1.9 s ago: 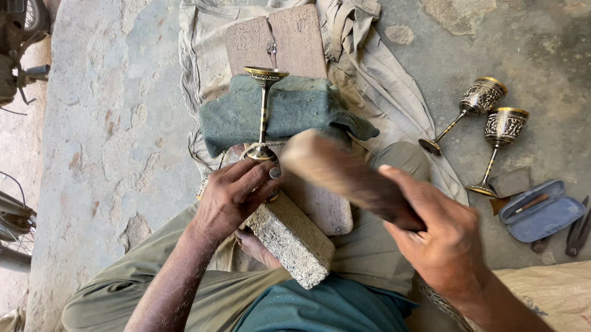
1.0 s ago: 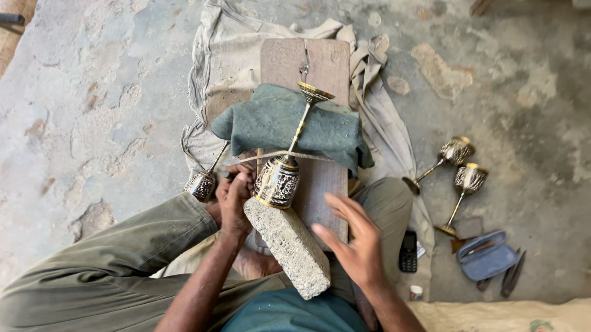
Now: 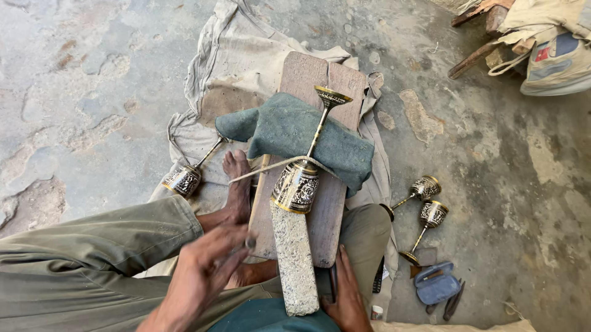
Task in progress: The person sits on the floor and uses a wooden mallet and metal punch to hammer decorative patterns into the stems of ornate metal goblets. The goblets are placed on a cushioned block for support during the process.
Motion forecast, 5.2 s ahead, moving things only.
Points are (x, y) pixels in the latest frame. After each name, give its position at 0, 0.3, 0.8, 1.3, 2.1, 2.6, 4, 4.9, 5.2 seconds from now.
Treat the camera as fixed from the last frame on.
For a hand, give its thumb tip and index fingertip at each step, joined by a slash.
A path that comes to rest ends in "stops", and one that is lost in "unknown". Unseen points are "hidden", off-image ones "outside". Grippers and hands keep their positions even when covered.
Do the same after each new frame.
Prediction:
wooden mallet stick: (333, 281) (393, 250) (457, 130) (376, 112) (422, 67) (499, 107) (367, 136) (391, 105) (422, 116)
metal punch: (248, 244) (284, 161) (296, 148) (295, 148) (288, 154) (290, 144) (299, 152) (303, 153) (306, 145)
left hand: (244, 256)/(250, 240) (294, 182)/(287, 160) (303, 172)/(294, 141) (300, 170)/(291, 139) (296, 165)/(284, 149) (303, 163)/(287, 153) (308, 170)/(299, 153) (309, 169)/(306, 147) (320, 170)/(317, 146)
right hand: (324, 299)/(339, 247) (393, 269)/(399, 234) (414, 197)/(432, 160) (415, 145)/(410, 94) (399, 116)/(394, 81) (441, 145)/(467, 92) (419, 174)/(412, 119) (423, 159)/(430, 108) (421, 178)/(428, 144)

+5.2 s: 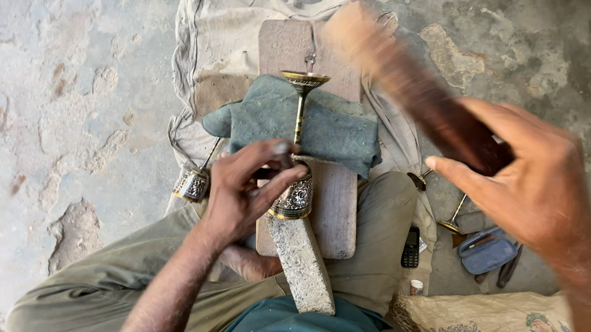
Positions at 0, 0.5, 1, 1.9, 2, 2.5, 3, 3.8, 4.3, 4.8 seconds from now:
wooden mallet stick: (417, 92) (446, 208) (397, 225) (441, 203) (425, 200) (488, 196) (430, 211) (474, 220) (437, 215) (467, 211)
metal punch: (282, 153) (337, 174) (332, 183) (328, 172) (330, 171) (335, 173) (336, 180) (338, 184) (336, 184) (328, 175)
left hand: (303, 178)/(294, 152) (327, 191)/(346, 166) (330, 193)/(352, 176) (319, 191)/(336, 162) (319, 191)/(337, 162) (320, 191)/(343, 163) (323, 195)/(349, 169) (324, 193)/(356, 177) (324, 191)/(351, 174) (321, 191)/(336, 163)
right hand: (424, 170)/(428, 127) (403, 248)/(421, 220) (384, 266)/(399, 254) (438, 253)/(458, 228) (429, 246)/(447, 217) (437, 242)/(459, 226) (422, 255)/(440, 234) (434, 252)/(452, 233) (418, 258)/(438, 237) (431, 250)/(452, 230)

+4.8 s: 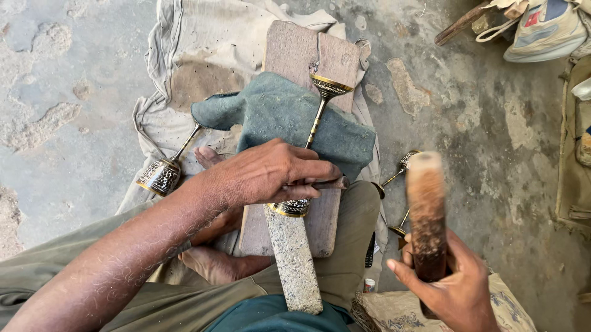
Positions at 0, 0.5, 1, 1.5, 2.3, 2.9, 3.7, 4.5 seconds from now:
wooden mallet stick: (428, 226) (417, 226) (416, 235) (425, 235) (491, 262) (458, 199) (411, 153) (404, 150)
metal punch: (330, 184) (336, 183) (338, 192) (339, 195) (339, 196) (274, 157) (275, 163) (275, 163)
left hand: (321, 199)/(339, 173) (323, 200)/(347, 173) (326, 207)/(351, 182) (327, 209)/(355, 190) (326, 206)/(353, 191) (294, 176)/(274, 169) (288, 171)/(271, 160) (287, 171)/(274, 151)
right hand: (397, 258)/(414, 241) (398, 258)/(420, 232) (399, 259)/(420, 238) (395, 263)/(412, 240) (406, 253)/(421, 253) (422, 250)/(436, 218) (444, 173)/(401, 114) (436, 161)/(401, 113)

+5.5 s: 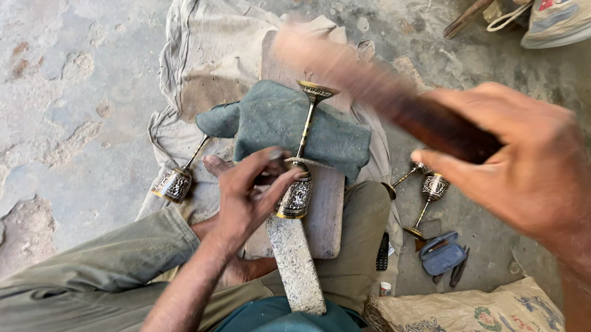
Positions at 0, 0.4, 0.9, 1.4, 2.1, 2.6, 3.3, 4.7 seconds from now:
wooden mallet stick: (392, 97) (431, 188) (387, 210) (379, 205) (478, 179) (390, 195) hidden hidden
metal punch: (276, 160) (325, 171) (325, 183) (312, 182) (311, 183) (276, 185) (256, 190) (224, 191)
ornate metal goblet: (300, 157) (300, 157) (300, 157) (300, 157) (300, 157) (300, 157) (317, 176) (273, 162)
left hand: (298, 176)/(286, 151) (321, 193)/(335, 161) (319, 197)/(336, 173) (312, 199)/(323, 173) (304, 201)/(314, 176) (286, 197)/(286, 180) (277, 210)/(273, 180) (252, 197)/(242, 182)
right hand: (418, 156)/(421, 98) (401, 236)/(412, 216) (390, 253)/(405, 239) (404, 250)/(415, 232) (413, 223)/(427, 213) (387, 237)/(404, 226) (301, 218)/(305, 181) (270, 199)/(274, 156)

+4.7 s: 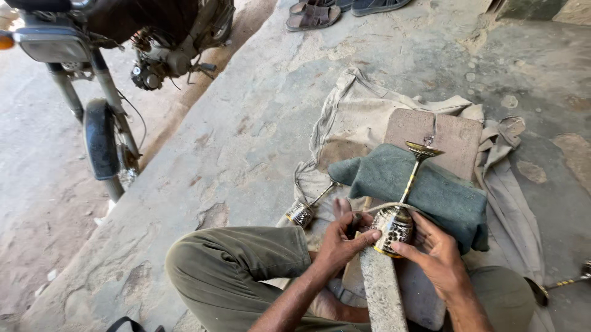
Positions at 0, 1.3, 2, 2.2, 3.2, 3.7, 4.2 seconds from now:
wooden mallet stick: hidden outside outside (519, 324) (508, 284) outside (514, 262)
metal punch: (355, 223) hidden (404, 256) (430, 217) (455, 241) (444, 226) (448, 230)
ornate metal goblet: (402, 205) (427, 207) stops
left hand: (377, 234)/(371, 221) (357, 220)/(352, 197) (399, 258)/(415, 246) (433, 238)/(430, 226) (445, 250)/(471, 233) (439, 238)/(444, 222) (438, 242)/(458, 224)
right hand: (394, 242)/(405, 208) outside outside (485, 330)/(505, 318) (491, 296)/(505, 282) (523, 303)/(540, 301) (522, 308)/(533, 286)

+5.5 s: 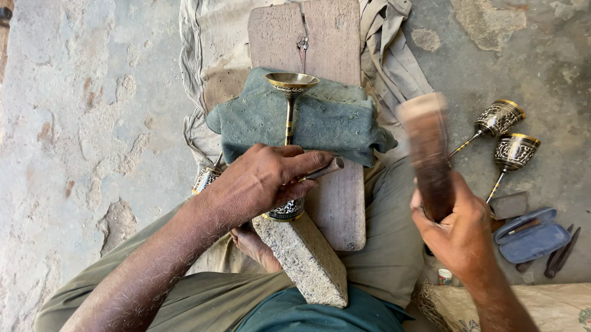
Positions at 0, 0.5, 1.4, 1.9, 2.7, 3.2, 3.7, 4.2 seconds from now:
wooden mallet stick: (429, 161) (407, 181) (411, 173) (380, 194) (396, 176) (396, 186) (440, 169) (459, 150)
metal punch: (322, 170) (330, 171) (297, 177) (298, 177) (300, 176) (296, 189) (299, 180) (312, 178)
left hand: (313, 186)/(332, 154) (314, 186)/(332, 159) (301, 196)/(291, 171) (301, 199)/(293, 173) (301, 194)/(295, 167) (304, 198)/(301, 172) (307, 194)/(296, 173) (311, 199)/(306, 172)
right hand: (416, 205)/(427, 184) (435, 215)/(436, 185) (443, 227)/(447, 145) (440, 229)/(398, 150) (446, 228)/(434, 155) (459, 232)/(441, 161) (461, 232)/(481, 164) (441, 227)/(460, 164)

